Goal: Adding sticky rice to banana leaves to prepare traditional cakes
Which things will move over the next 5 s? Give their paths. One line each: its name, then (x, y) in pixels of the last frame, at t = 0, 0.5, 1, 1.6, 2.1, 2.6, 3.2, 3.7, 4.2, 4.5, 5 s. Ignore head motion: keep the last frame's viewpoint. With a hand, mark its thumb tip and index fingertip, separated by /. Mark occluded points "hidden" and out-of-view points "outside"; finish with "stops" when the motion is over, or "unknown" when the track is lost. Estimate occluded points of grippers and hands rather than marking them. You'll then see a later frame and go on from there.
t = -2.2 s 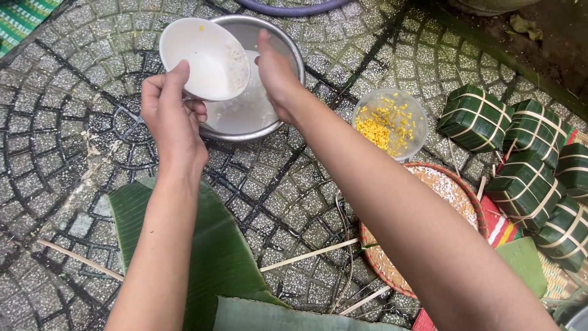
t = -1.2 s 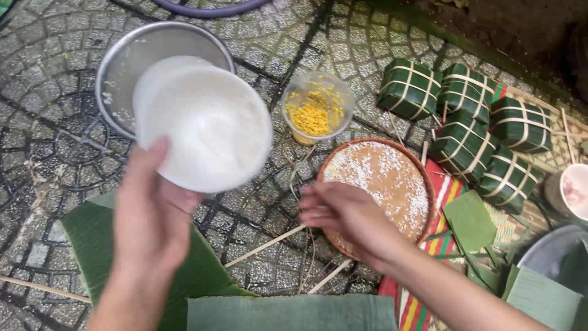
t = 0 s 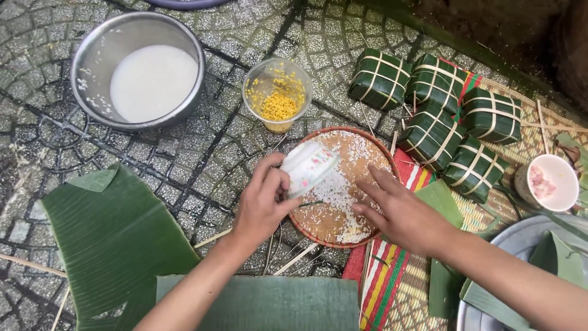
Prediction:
small white floral bowl: (308, 168) (119, 86) (139, 53) (168, 96) (166, 83) (161, 77) (107, 52) (119, 50) (126, 42) (116, 40) (108, 40)
left hand: (296, 188)/(284, 186) (123, 113)/(88, 109) (150, 76)/(131, 34) (142, 101)/(151, 70) (135, 91)/(151, 77) (130, 86)/(142, 70) (89, 77)/(85, 46) (94, 59)/(92, 44) (75, 60)/(109, 40) (99, 72)/(123, 48) (101, 68)/(125, 44)
right hand: (358, 207)/(357, 184) (364, 225)/(357, 205) (360, 214)/(359, 203) (362, 214)/(360, 206) (359, 216)/(354, 209) (301, 191)/(287, 185) (152, 29)/(155, 35) (135, 18)/(140, 17) (145, 11)/(150, 22) (130, 10)/(136, 16) (122, 11)/(130, 21)

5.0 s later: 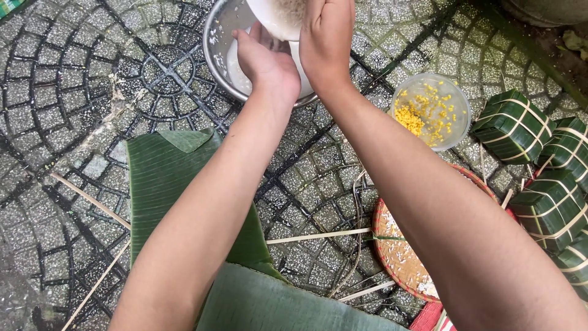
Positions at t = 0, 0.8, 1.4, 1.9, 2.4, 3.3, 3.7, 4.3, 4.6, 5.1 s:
small white floral bowl: (280, 12) (264, 10) (299, 15) (410, 67) outside (520, 210) (505, 212) (517, 214) (520, 221) (356, 191)
left hand: (235, 35)/(262, 14) (256, 30)/(272, 13) (248, 30)/(266, 22) (282, 43)/(268, 47) (336, 47)/(301, 57) (465, 243)/(526, 199) (482, 257)/(512, 233) (442, 246)/(450, 226) (505, 247)/(459, 191) (335, 209)/(327, 181)
right hand: outside (257, 28)/outside outside unknown

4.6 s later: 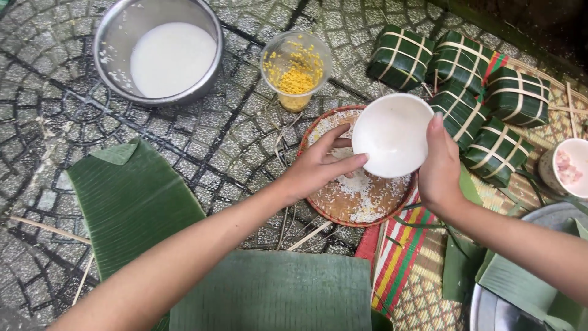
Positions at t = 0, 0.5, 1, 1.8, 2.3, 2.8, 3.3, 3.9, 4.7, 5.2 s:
small white floral bowl: (393, 135) (249, 150) (142, 152) (196, 194) (211, 177) (217, 175) (219, 187) (245, 207) (235, 186) (241, 190)
round metal basin: (158, 49) (158, 49) (165, 57) (249, 189) (233, 210) (229, 205) stops
left hand: (366, 157)/(347, 127) (227, 168)/(229, 149) (133, 177)/(136, 165) (180, 225)/(164, 186) (210, 202)/(206, 156) (224, 199)/(215, 156) (221, 210)/(219, 170) (253, 215)/(240, 186) (211, 200)/(210, 178) (233, 208)/(213, 177)
right hand: (447, 119)/(409, 112) (295, 170)/(306, 165) (199, 91)/(214, 95) (304, 212)/(298, 210) (288, 204)/(298, 171) (248, 187)/(255, 166) (252, 228)/(257, 215) (262, 210)/(273, 201) (275, 142)/(263, 157) (297, 151)/(276, 160)

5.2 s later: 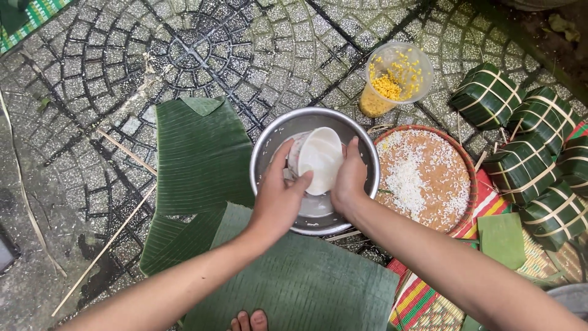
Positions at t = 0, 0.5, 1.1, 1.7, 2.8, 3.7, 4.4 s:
small white floral bowl: (317, 161) (328, 159) (334, 164) (333, 171) (336, 171) (342, 180) (333, 173)
left hand: (308, 174)/(293, 142) (335, 189)/(316, 143) (352, 196)/(329, 145) (355, 200)/(332, 151) (356, 202)/(330, 153) (362, 215)/(335, 168) (352, 204)/(323, 156)
right hand: (364, 143)/(339, 147) (353, 131)/(337, 140) (347, 136)/(323, 141) (343, 153)/(321, 153) (335, 166)/(299, 162) (323, 169)/(306, 157) (326, 160)/(307, 158)

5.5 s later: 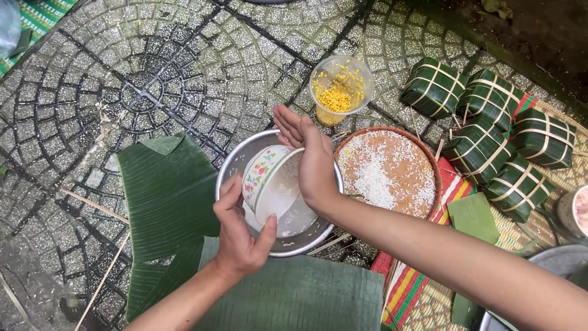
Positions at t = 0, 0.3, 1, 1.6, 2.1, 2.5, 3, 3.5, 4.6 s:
small white floral bowl: (274, 182) (271, 183) (272, 187) (236, 176) (279, 153) (383, 144) (398, 147) (393, 127) (333, 173)
left hand: (271, 220)/(239, 182) (272, 221)/(239, 190) (277, 220)/(239, 193) (219, 196)/(201, 172) (259, 173)/(236, 141) (388, 155)/(379, 118) (392, 148)/(395, 119) (391, 138)/(397, 99) (280, 142)/(305, 148)
right hand: (308, 120)/(280, 107) (310, 120)/(278, 100) (309, 119)/(275, 95) (274, 200)/(271, 189) (347, 154)/(334, 163) (417, 154)/(410, 145) (390, 169)/(382, 165) (403, 191)/(397, 187) (369, 147)/(347, 162)

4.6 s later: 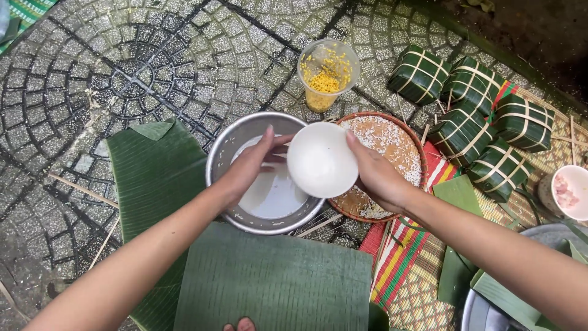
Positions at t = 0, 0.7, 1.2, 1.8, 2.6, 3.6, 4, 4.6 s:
small white floral bowl: (322, 160) (326, 144) (272, 146) (283, 163) (284, 177) stops
left hand: (269, 127)/(295, 135) (287, 204)/(300, 189) (261, 177)/(265, 165) (267, 191)/(268, 186) (257, 187)/(270, 190) (256, 165)/(270, 168) (268, 191)/(266, 186) (254, 157)/(265, 148)
right hand: (356, 132)/(337, 149) (359, 118)/(342, 132) (266, 161)/(274, 130) (270, 167)/(288, 149) (268, 166)/(285, 155) stops

